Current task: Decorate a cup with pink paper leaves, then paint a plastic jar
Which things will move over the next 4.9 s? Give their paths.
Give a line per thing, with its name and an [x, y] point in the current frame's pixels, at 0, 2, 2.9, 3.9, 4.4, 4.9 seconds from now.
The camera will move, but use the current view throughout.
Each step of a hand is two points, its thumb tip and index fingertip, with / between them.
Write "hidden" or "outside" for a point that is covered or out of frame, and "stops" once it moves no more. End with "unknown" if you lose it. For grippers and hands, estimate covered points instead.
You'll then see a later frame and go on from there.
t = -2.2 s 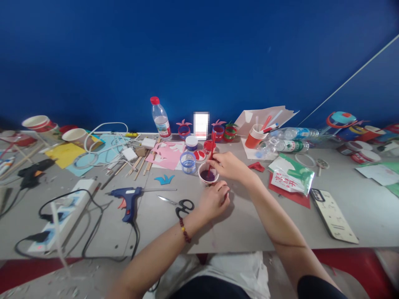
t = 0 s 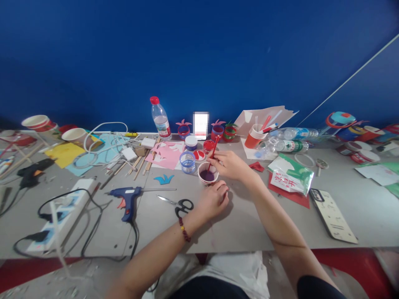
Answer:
red paintbrush: [214, 151] [213, 152] [230, 142] [215, 151] stops
right hand: [209, 158]/[207, 165] [208, 162]/[208, 169] [221, 144]/[224, 149] [210, 162]/[212, 172] [212, 159]/[213, 170] unknown

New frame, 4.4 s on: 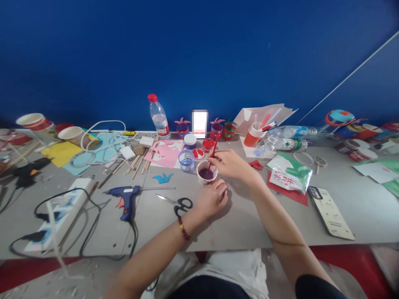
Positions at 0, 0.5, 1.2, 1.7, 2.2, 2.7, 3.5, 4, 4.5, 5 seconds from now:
red paintbrush: [214, 149] [216, 149] [218, 148] [217, 149] [214, 151] [214, 152] [210, 155] [213, 151] [222, 147] [236, 140]
left hand: [224, 193]/[226, 193] [224, 193]/[227, 193] [224, 193]/[226, 193] [224, 193]/[226, 193] [224, 193]/[226, 193] [224, 193]/[226, 193] [224, 193]/[226, 192] [224, 192]/[226, 191] [219, 202]/[215, 205] [205, 186]/[198, 180]

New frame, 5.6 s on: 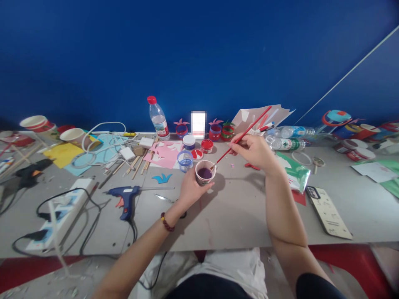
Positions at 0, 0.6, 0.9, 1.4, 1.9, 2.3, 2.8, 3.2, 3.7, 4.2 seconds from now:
red paintbrush: [240, 138] [242, 139] [243, 138] [243, 138] [245, 138] [247, 137] [247, 137] [248, 137] [248, 137] [254, 132]
right hand: [228, 144]/[231, 149] [232, 144]/[234, 147] [233, 142]/[235, 146] [234, 143]/[236, 146] [233, 142]/[237, 145] [233, 142]/[238, 145] [235, 141]/[238, 145] [234, 141]/[238, 145] [236, 141]/[239, 144] [238, 138]/[242, 140]

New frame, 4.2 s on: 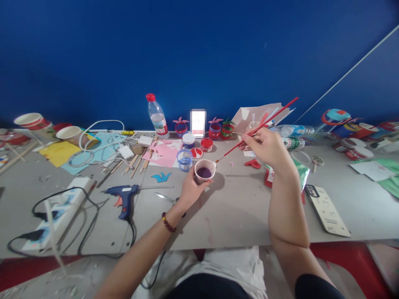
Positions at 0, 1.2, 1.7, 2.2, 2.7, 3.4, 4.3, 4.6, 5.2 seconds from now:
red paintbrush: [256, 130] [246, 136] [247, 136] [249, 135] [250, 135] [250, 135] [251, 135] stops

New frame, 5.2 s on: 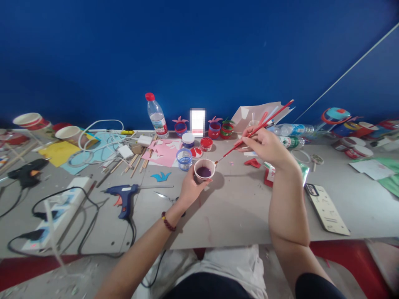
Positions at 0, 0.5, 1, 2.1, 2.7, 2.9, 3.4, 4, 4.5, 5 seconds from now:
red paintbrush: [253, 133] [248, 133] [245, 135] [248, 135] [249, 135] [249, 134] [249, 134] [248, 137] [247, 140] [249, 140]
right hand: [237, 138]/[242, 140] [234, 134]/[239, 137] [231, 137]/[238, 140] [234, 138]/[239, 140] [236, 137]/[240, 140] [236, 137]/[240, 140] [236, 137]/[240, 139] [236, 138]/[240, 140] [235, 147]/[238, 148] [235, 148]/[239, 149]

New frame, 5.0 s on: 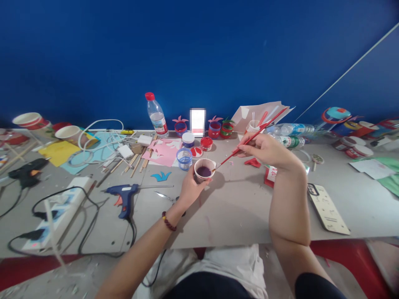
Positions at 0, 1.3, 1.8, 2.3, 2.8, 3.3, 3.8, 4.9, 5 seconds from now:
red paintbrush: [249, 140] [253, 140] [253, 139] [261, 134] [241, 138] [219, 162] [220, 160] [245, 135] [245, 135]
paper cup of purple water: [204, 170] [204, 170] [204, 170] [204, 170] [204, 171] [205, 172] [207, 171] [234, 140] [234, 140]
right hand: [235, 147]/[240, 149] [240, 147]/[242, 150] [241, 147]/[243, 150] [245, 141]/[247, 144] [235, 140]/[228, 141] [204, 184]/[212, 170] [205, 179]/[213, 169] [230, 144]/[237, 137] [229, 143]/[238, 135]

